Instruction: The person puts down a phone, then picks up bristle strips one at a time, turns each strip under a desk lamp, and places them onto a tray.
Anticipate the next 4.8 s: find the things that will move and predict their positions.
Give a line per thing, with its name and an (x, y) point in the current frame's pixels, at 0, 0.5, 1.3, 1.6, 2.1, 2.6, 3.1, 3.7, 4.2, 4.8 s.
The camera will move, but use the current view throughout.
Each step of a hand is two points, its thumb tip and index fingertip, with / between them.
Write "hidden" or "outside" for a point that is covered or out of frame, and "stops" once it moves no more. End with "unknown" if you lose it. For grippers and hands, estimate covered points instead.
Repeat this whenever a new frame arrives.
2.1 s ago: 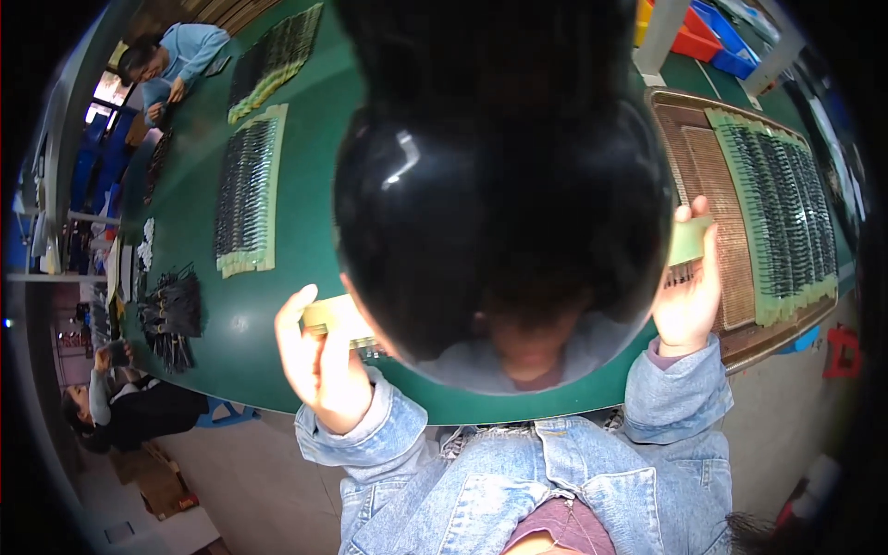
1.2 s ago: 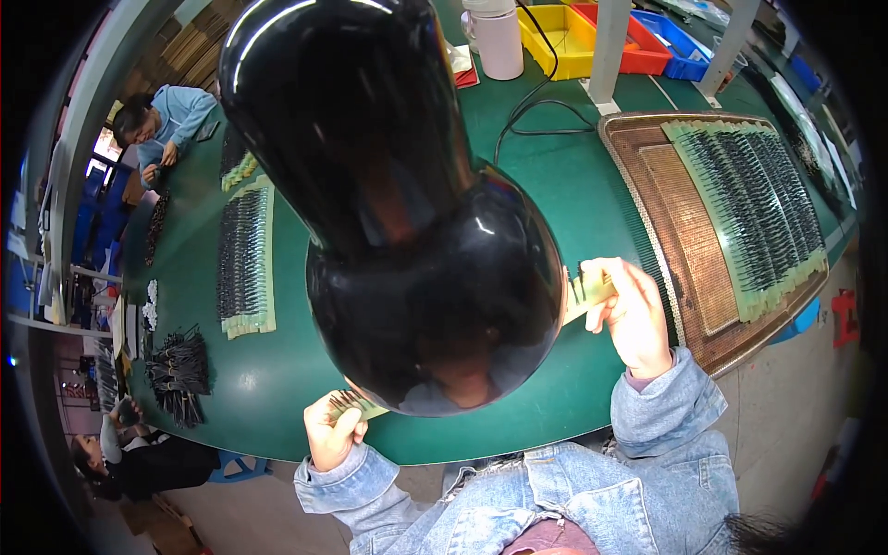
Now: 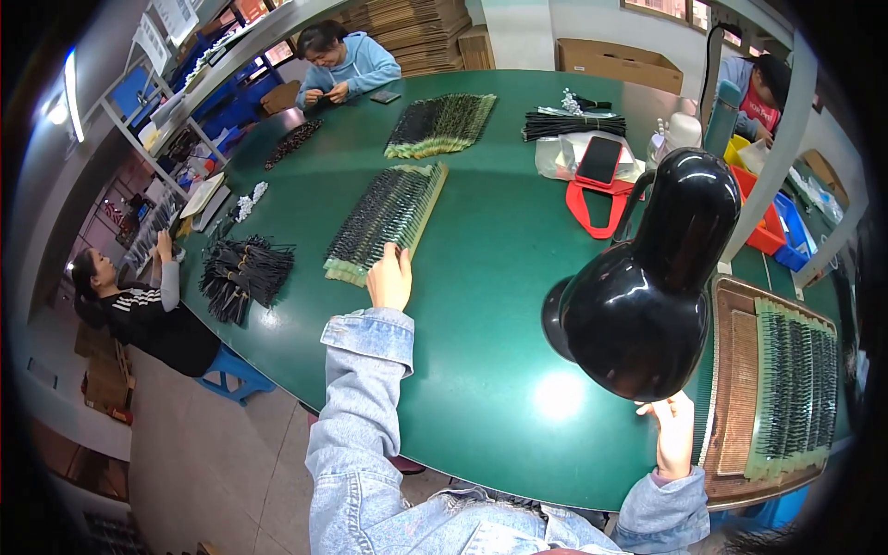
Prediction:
green strips with black bristles: (412, 215) (402, 216) (408, 235) (416, 233) (432, 229) stops
green strips with black bristles: (770, 388) (770, 388) (770, 388) (762, 383) (760, 387) (714, 382) (579, 434) (474, 372) (447, 370) (449, 368)
left hand: (404, 250)/(396, 253) (384, 254)/(374, 255) (388, 250)/(374, 238) (426, 266)/(416, 250) (434, 278)/(428, 257) (487, 364)/(495, 353) (461, 387)/(479, 377) (395, 361)/(405, 353) (380, 359)/(389, 350) (381, 358)/(387, 346)
right hand: (652, 394)/(643, 391) (645, 401)/(638, 396) (744, 468)/(753, 457) (742, 472)/(760, 472) (744, 466)/(753, 469) (756, 478)/(754, 471) (697, 456)/(689, 451) (666, 390)/(663, 367) (661, 401)/(649, 401) (667, 415)/(657, 398)

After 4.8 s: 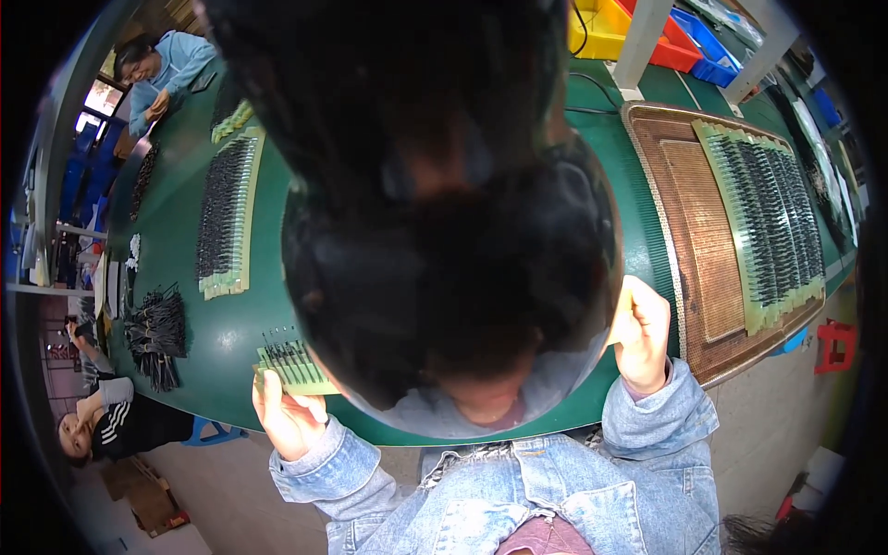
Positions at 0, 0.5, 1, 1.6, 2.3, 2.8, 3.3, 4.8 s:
green strips with black bristles: (308, 366) (343, 357) (414, 347) (432, 346) (366, 344) (607, 294) (566, 308) (433, 327)
left hand: (267, 369)/(266, 355) (282, 365)/(285, 347) (337, 373)/(341, 357) (334, 359)/(344, 333) (328, 347)/(300, 291) (295, 348)/(272, 306) (258, 343)/(265, 309) (332, 353)/(333, 334)
right hand: (612, 316)/(592, 290) (625, 286)/(604, 269) (650, 277)/(656, 241) (691, 248)/(669, 236) (707, 254)/(687, 219) (708, 271)/(678, 232) (696, 274)/(657, 248) (675, 251)/(653, 242)

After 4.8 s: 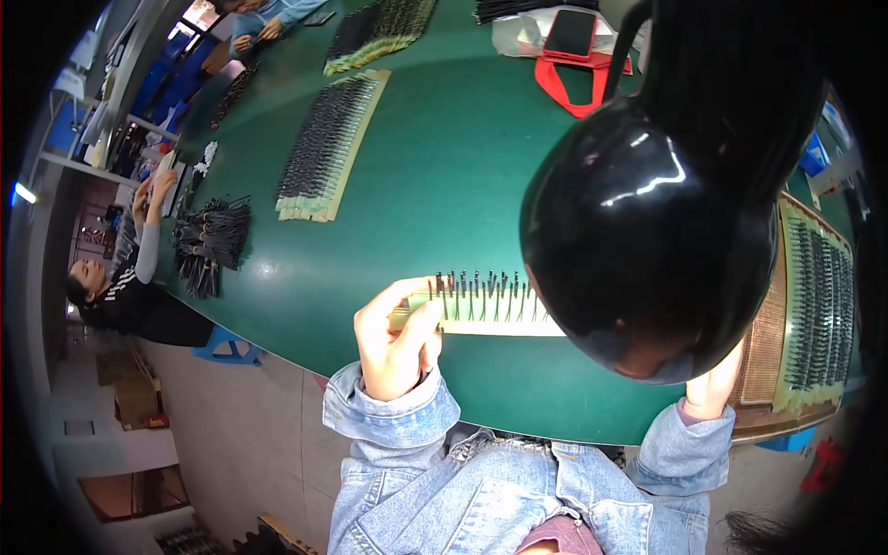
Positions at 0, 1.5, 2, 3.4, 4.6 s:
green strips with black bristles: (524, 308) (562, 322) (529, 319) (353, 137) hidden
left hand: (429, 302)/(433, 285) (458, 324)/(459, 319) (399, 341)/(401, 336) (351, 184)/(330, 175) unknown
right hand: (740, 309)/(725, 295) (741, 317)/(729, 292) (718, 328)/(714, 295) (690, 310)/(684, 280) (689, 299)/(687, 277)

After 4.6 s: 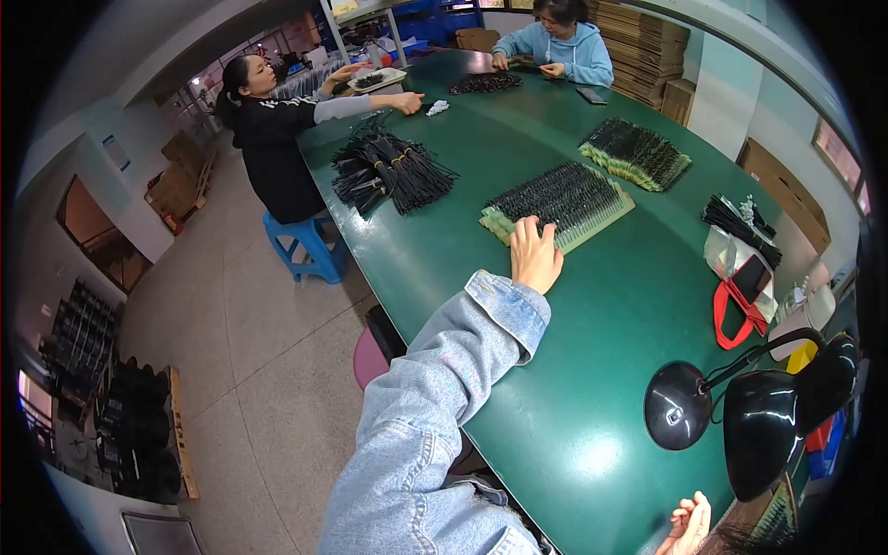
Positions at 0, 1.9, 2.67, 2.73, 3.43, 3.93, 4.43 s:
right hand: (694, 503)/(700, 490) (687, 531)/(687, 518) outside outside outside outside unknown

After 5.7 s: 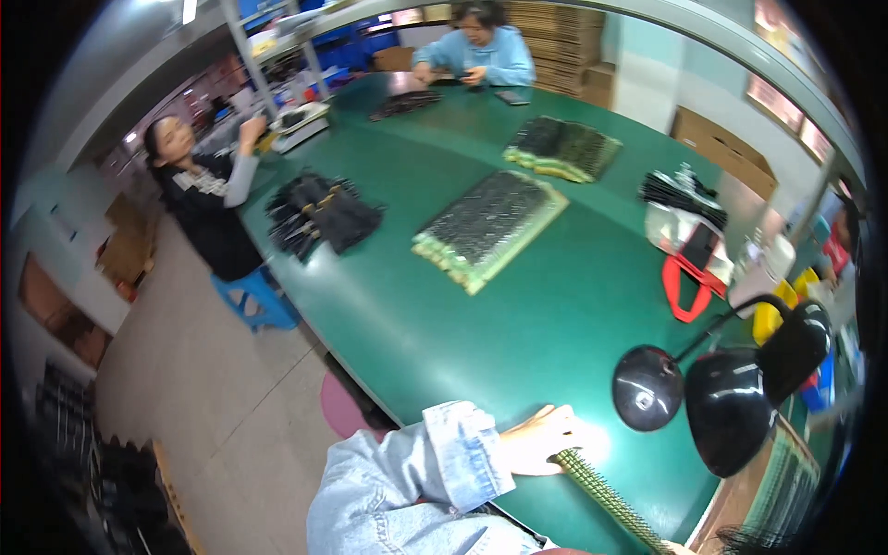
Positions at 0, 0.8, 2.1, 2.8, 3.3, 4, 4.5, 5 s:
green strips with black bristles: (610, 499) (607, 475) (604, 482) (603, 483) (639, 466) (608, 413) (605, 419) (603, 424)
left hand: (562, 468)/(588, 443) (564, 460)/(581, 442) (569, 462)/(577, 447) (555, 449)/(563, 434) (542, 420)/(544, 406) (487, 344)/(499, 356) (458, 342)/(471, 351) (458, 344)/(473, 353)
right hand: outside/(663, 540) (659, 531)/(667, 509) (640, 514)/(655, 489) (648, 521)/(661, 509) (678, 522)/(696, 507) (698, 470)/(692, 453) (685, 479)/(681, 457) (671, 485)/(665, 471)

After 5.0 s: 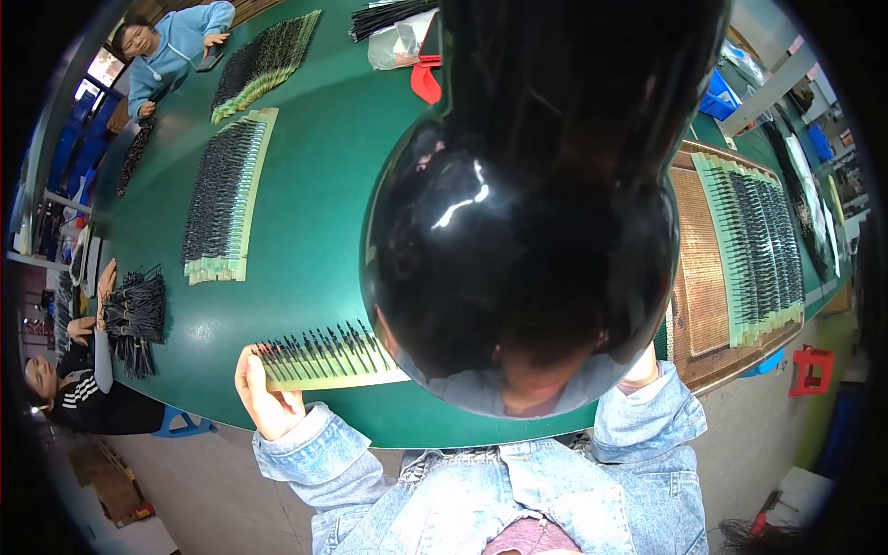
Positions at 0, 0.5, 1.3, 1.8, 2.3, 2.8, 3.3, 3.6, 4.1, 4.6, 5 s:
green strips with black bristles: (372, 357) (411, 353) (469, 343) (478, 331) (471, 321) (452, 320) (403, 327) (366, 330) (352, 332) (363, 330) (387, 323)
left hand: (242, 356)/(263, 348) (262, 367)/(273, 357) (340, 368)/(353, 358) (350, 356)/(367, 344) (347, 337)/(335, 306) (330, 337)/(293, 284) (291, 336)/(262, 288) (278, 331)/(251, 286) (275, 331)/(262, 290) (251, 360)/(278, 316) (273, 340)/(284, 323)
right hand: (584, 313)/(563, 300) (628, 279)/(604, 261) (630, 278)/(659, 238) (668, 282)/(690, 247) (694, 270)/(684, 232) (698, 260)/(676, 223) (679, 272)/(650, 231) (659, 284)/(626, 240) (656, 288)/(621, 251) (653, 274)/(620, 270) (653, 274)/(626, 269)

